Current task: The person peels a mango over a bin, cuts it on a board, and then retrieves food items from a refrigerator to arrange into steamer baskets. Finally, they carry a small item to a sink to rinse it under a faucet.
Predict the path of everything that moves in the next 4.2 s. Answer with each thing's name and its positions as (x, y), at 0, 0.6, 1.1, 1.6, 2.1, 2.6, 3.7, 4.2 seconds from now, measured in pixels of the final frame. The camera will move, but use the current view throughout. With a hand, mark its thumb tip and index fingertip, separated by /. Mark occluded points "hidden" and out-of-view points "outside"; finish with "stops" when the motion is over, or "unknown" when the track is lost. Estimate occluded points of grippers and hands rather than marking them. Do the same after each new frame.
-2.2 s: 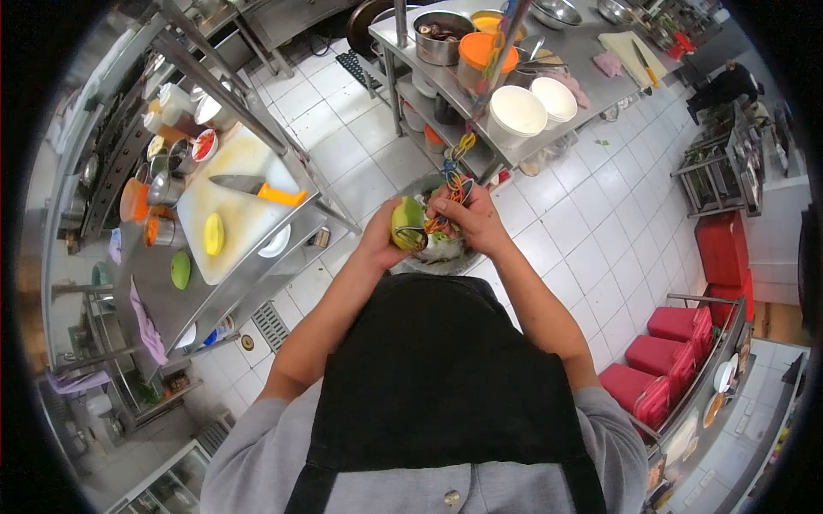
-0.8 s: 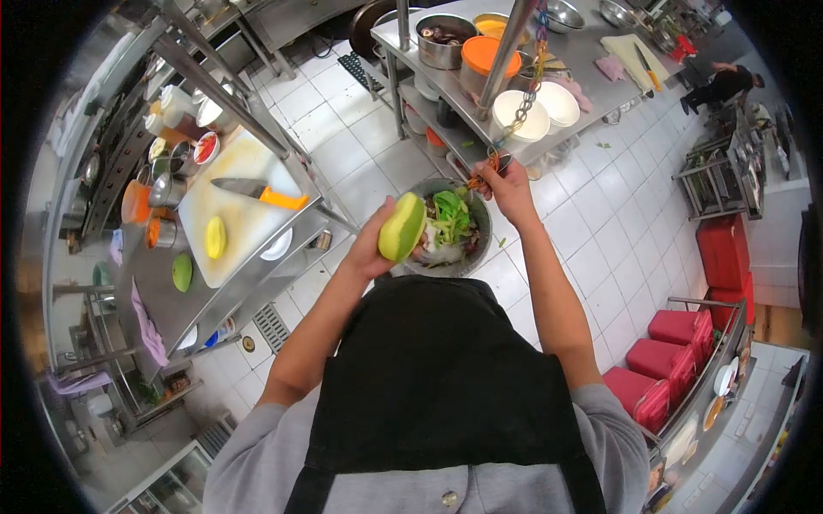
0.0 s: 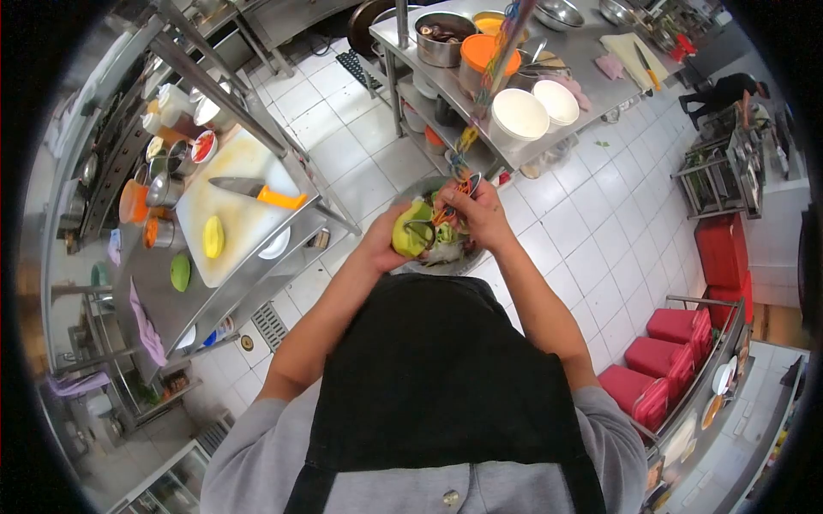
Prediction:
peeled mango: (411, 229) (402, 231) (406, 230) (402, 230) (394, 224) (403, 220) (409, 226) (252, 220)
peeler with colorful cord: (438, 218) (475, 187) (469, 184) (459, 192) (472, 186) (433, 220) (485, 184) (468, 204)
left hand: (407, 202)/(428, 210) (397, 203)/(423, 218) (406, 204)/(425, 215) (402, 206)/(419, 207) (386, 201)/(410, 200) (394, 193)/(417, 198) (431, 249)/(411, 210) (259, 215)/(232, 223)
right hand: (447, 193)/(445, 196) (484, 165)/(482, 173) (476, 165)/(475, 170) (470, 166)/(468, 172) (476, 169)/(478, 171) (437, 191)/(437, 199) (490, 166)/(491, 168) (470, 189)/(470, 193)

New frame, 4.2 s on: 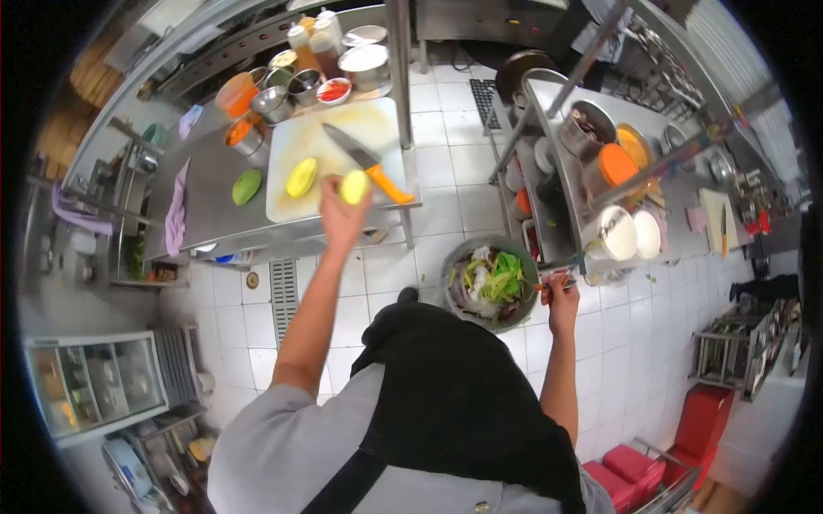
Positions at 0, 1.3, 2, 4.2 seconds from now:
peeled mango: (354, 188) (304, 179) stops
peeler with colorful cord: (545, 285) (539, 267) hidden hidden
left hand: (372, 191)/(342, 181) (313, 313)/(313, 313) (304, 339)/(302, 337) (47, 336)/(46, 348)
right hand: (555, 275)/(551, 277) (538, 249)/(538, 254) (360, 301)/(366, 296) (104, 213)/(108, 209)

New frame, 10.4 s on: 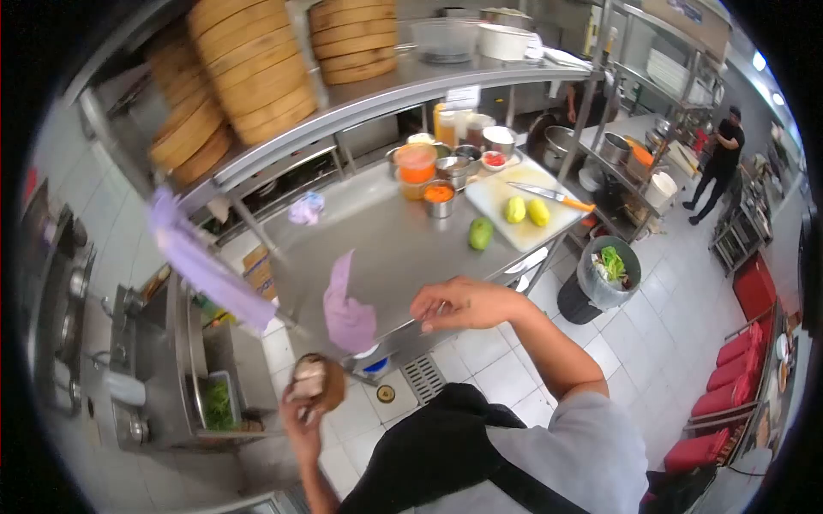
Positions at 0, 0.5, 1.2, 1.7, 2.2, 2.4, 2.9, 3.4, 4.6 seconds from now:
bamboo steamer of dumplings: (316, 382) (374, 249) (371, 243) stops
slatted bamboo steamer basket: (184, 132) (184, 132) (186, 133) (169, 117) (386, 291) (382, 277) hidden hidden hidden
left hand: (318, 411)/(304, 404) (386, 263)/(376, 246) (197, 142)/(163, 131) (185, 142)/(151, 140) (399, 319)/(380, 305) (389, 302)/(373, 286) unknown
right hand: (427, 332)/(421, 318) (490, 336)/(484, 330) (442, 357)/(433, 348) (453, 341)/(446, 334) (458, 321)/(455, 316) (440, 341)/(436, 338) (345, 447)/(339, 441) (298, 508)/(299, 502) outside/(214, 508)

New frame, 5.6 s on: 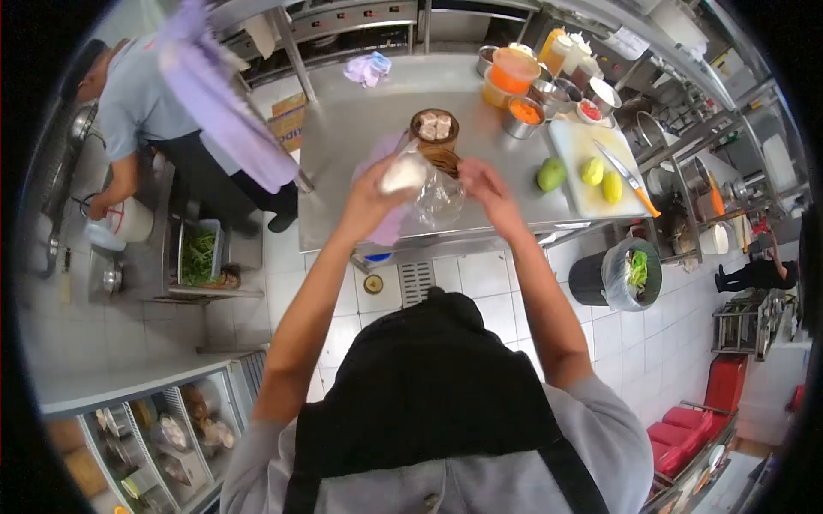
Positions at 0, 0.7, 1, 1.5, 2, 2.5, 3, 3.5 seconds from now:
clear plastic bag: (424, 190) (436, 164) (435, 164) (378, 174) (437, 205) hidden hidden hidden
white bun: hidden hidden hidden (447, 176) (434, 174) (425, 173) (431, 175) hidden
left hand: (409, 191)/(400, 162) (424, 169)/(417, 148) (407, 162)/(407, 153) (362, 127)/(361, 122) (442, 190)/(430, 164) (429, 188)/(419, 160) (433, 189)/(422, 165) (426, 177)/(419, 175)
right hand: (463, 183)/(460, 167) (453, 150)/(452, 145) (453, 145)/(452, 144) (458, 175)/(460, 151) (446, 160)/(450, 170) (449, 159)/(459, 145) (447, 171)/(451, 151) (447, 173)/(444, 154)

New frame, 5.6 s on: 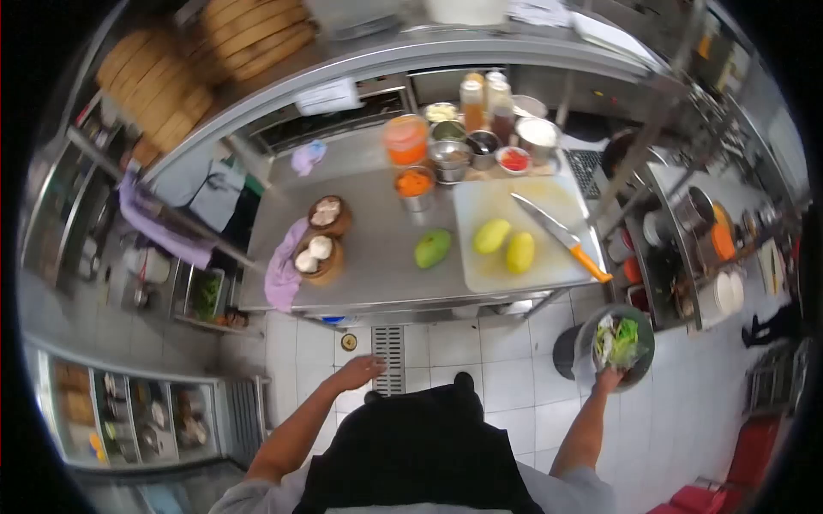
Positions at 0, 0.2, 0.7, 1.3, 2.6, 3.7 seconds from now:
left hand: (384, 370)/(381, 367) (369, 349)/(380, 334) (173, 506)/(160, 500) (108, 400)/(102, 391) (272, 339)/(275, 337) (258, 358)/(262, 356)
right hand: (601, 361)/(612, 362) (555, 326)/(553, 323) (337, 90)/(357, 87) (345, 77)/(363, 78) (344, 86)/(354, 84) (155, 92)/(160, 65)

